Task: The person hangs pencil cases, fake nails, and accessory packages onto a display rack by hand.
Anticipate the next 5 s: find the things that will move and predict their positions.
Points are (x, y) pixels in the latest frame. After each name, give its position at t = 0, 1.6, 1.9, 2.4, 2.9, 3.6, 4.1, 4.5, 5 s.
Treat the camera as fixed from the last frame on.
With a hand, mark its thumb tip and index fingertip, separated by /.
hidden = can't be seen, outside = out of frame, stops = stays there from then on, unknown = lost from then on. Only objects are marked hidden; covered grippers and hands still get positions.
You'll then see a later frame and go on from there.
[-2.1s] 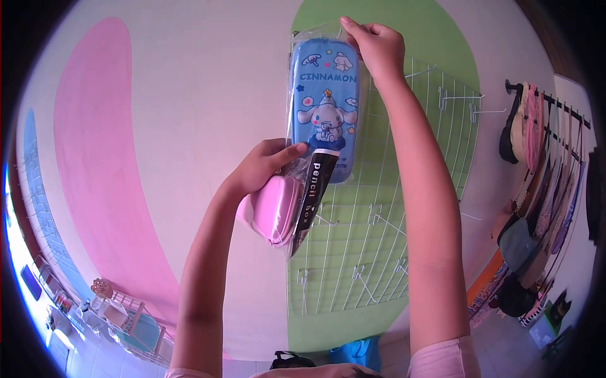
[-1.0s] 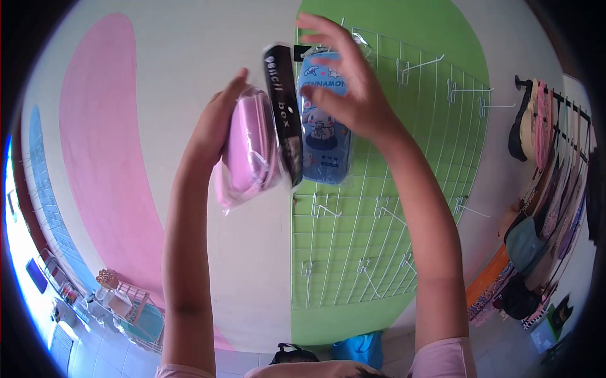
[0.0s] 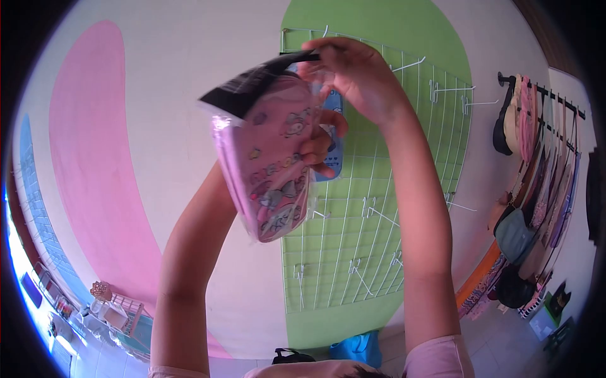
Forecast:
pink hair roller pack: hidden hidden hidden hidden (300, 369) (300, 369) (300, 369) (299, 369) (325, 362)
pink hair roller pack: hidden hidden hidden hidden outside outside outside outside (284, 369)
pink hair roller pack: hidden (299, 369) (299, 369) (299, 369) (300, 375) outside (284, 373) (266, 368) (264, 359)

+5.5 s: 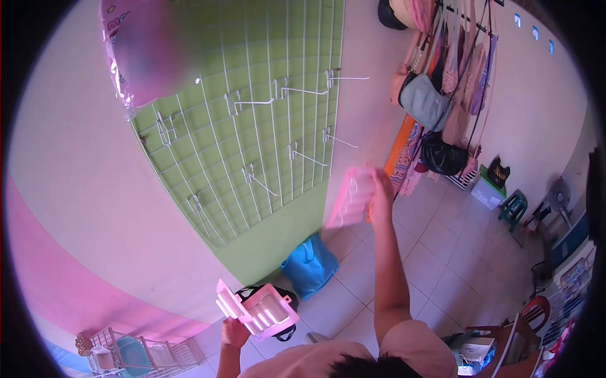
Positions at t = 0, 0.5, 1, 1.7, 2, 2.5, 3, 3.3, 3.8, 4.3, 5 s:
pink hair roller pack: (350, 198) (370, 107) (349, 105) (323, 106) stops
pink hair roller pack: (269, 312) (329, 249) (346, 208) (346, 147) (367, 113) (354, 113) (334, 106) stops
pink hair roller pack: (233, 304) (291, 248) (327, 204) (318, 173) (308, 182) (309, 187) (341, 155) (368, 120) (361, 109) (345, 108) (345, 108)
left hand: (229, 319)/(242, 303) (298, 253)/(306, 236) (343, 210)/(332, 194) (328, 189)/(321, 178) (321, 199)/(322, 190) (322, 204)/(322, 195) (347, 176)/(341, 171) (372, 175)/(359, 172) (329, 212)/(322, 210) (295, 291)/(289, 292) (264, 351)/(264, 349)
right hand: (375, 174)/(372, 172) (378, 85)/(378, 89) (357, 84)/(354, 87) (363, 142)/(357, 130) (380, 103)/(376, 95) (366, 99)/(363, 91) (367, 149)/(355, 134) (376, 112)/(372, 104) (369, 96)/(362, 94) (354, 117)/(358, 113) (301, 295)/(301, 293)

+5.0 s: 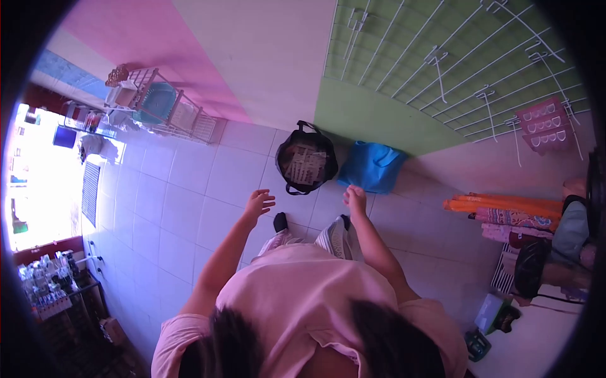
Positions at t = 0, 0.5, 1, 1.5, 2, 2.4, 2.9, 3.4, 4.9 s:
white fake nail box stack: (306, 165) (306, 165) (303, 170) (302, 171) (301, 172) (296, 171) (303, 171) (294, 167) (286, 128)
left hand: (266, 194)/(268, 192) (290, 174)/(290, 173) (298, 171)/(293, 165) (304, 177)/(290, 164) (304, 176)/(290, 162) (300, 174)/(293, 169) (300, 167)/(300, 168) (294, 164)/(295, 164) (265, 117)/(285, 117)
right hand: (347, 188)/(349, 186) (313, 174)/(313, 176) (308, 172)/(312, 170) (309, 176)/(313, 174) (311, 167)/(318, 168) (309, 164)/(316, 164) (306, 170)/(305, 169) (307, 162)/(305, 162) (385, 138)/(412, 139)

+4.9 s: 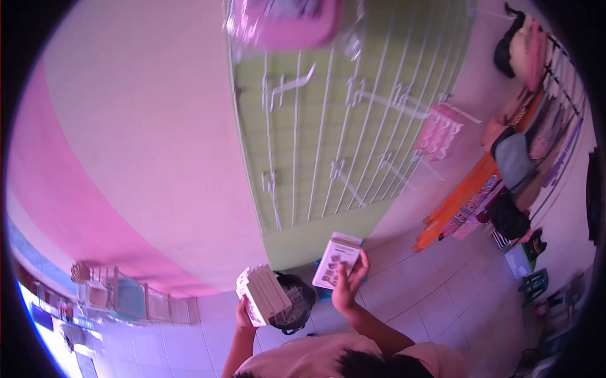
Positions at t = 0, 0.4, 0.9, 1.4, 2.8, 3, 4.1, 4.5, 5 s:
white fake nail box: (338, 262) (467, 196) (465, 138) (464, 109) (464, 109) (464, 109) hidden hidden hidden
white fake nail box: hidden hidden hidden (410, 195) (399, 113) (399, 113) hidden hidden hidden
white fake nail box: hidden hidden hidden hidden (401, 192) (447, 158) (452, 114) stops
white fake nail box: hidden hidden hidden hidden hidden hidden (419, 195) (471, 144) (472, 152)
white fake nail box stack: (263, 295) (291, 302) (356, 268) (379, 219) (371, 218) (385, 209) (375, 222) (369, 226) (379, 225)
left hand: (243, 296)/(257, 287) (264, 300)/(281, 289) (334, 255)/(353, 232) (360, 223)/(369, 203) (357, 215)/(367, 200) (366, 209)/(382, 192) (362, 219)/(369, 206) (350, 225)/(362, 213) (369, 222)/(375, 212)
right hand: (341, 266)/(359, 251) (455, 195)/(467, 182) (438, 136)/(443, 124) (412, 192)/(405, 183) (403, 187)/(400, 183) (444, 165)/(437, 162) (413, 190)/(409, 187) (463, 144)/(454, 145) (464, 156)/(456, 152)

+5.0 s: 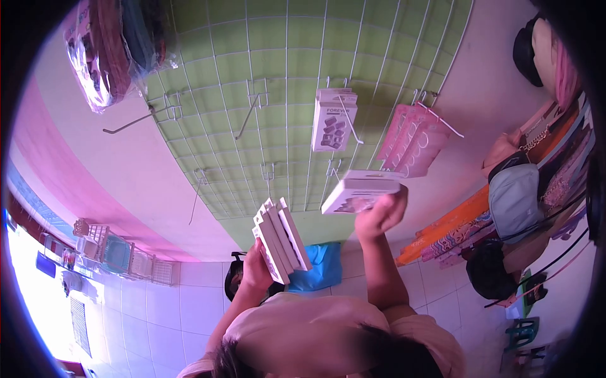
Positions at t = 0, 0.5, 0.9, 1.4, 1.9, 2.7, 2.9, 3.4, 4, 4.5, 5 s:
white fake nail box: (361, 194) (349, 177) (351, 168) (341, 132) (340, 139) hidden hidden hidden hidden hidden hidden
white fake nail box: (294, 234) (300, 234) (298, 235) (315, 218) (336, 202) (337, 162) (337, 135) (335, 134) hidden hidden hidden
white fake nail box: hidden hidden hidden hidden hidden (302, 214) (307, 215) (323, 200) (339, 143) (341, 140) hidden
white fake nail box: hidden hidden hidden hidden hidden (287, 221) (292, 220) (298, 210) (296, 209) (315, 195) (341, 155)
white fake nail box stack: (273, 244) (277, 243) (274, 243) (284, 225) (287, 218) (276, 231) (280, 229) (282, 220) (279, 220) (289, 216) (287, 223)
left hand: (256, 239)/(276, 229) (258, 238)/(279, 229) (257, 237)/(279, 229) (264, 217)/(286, 210) (271, 208)/(293, 200) (260, 214)/(281, 209) (262, 214)/(284, 208) (267, 207)/(284, 199) (263, 212)/(274, 205) (276, 210)/(281, 200) (273, 221)/(279, 205)
right hand: (385, 190)/(379, 180) (375, 177)/(371, 174) (372, 164)/(368, 162) (356, 129)/(360, 131) (352, 196)/(352, 194) (356, 150)/(351, 153) (353, 127)/(354, 128) (340, 192)/(345, 191) (356, 140)/(358, 139) (325, 203)/(330, 197) (354, 151)/(354, 155)

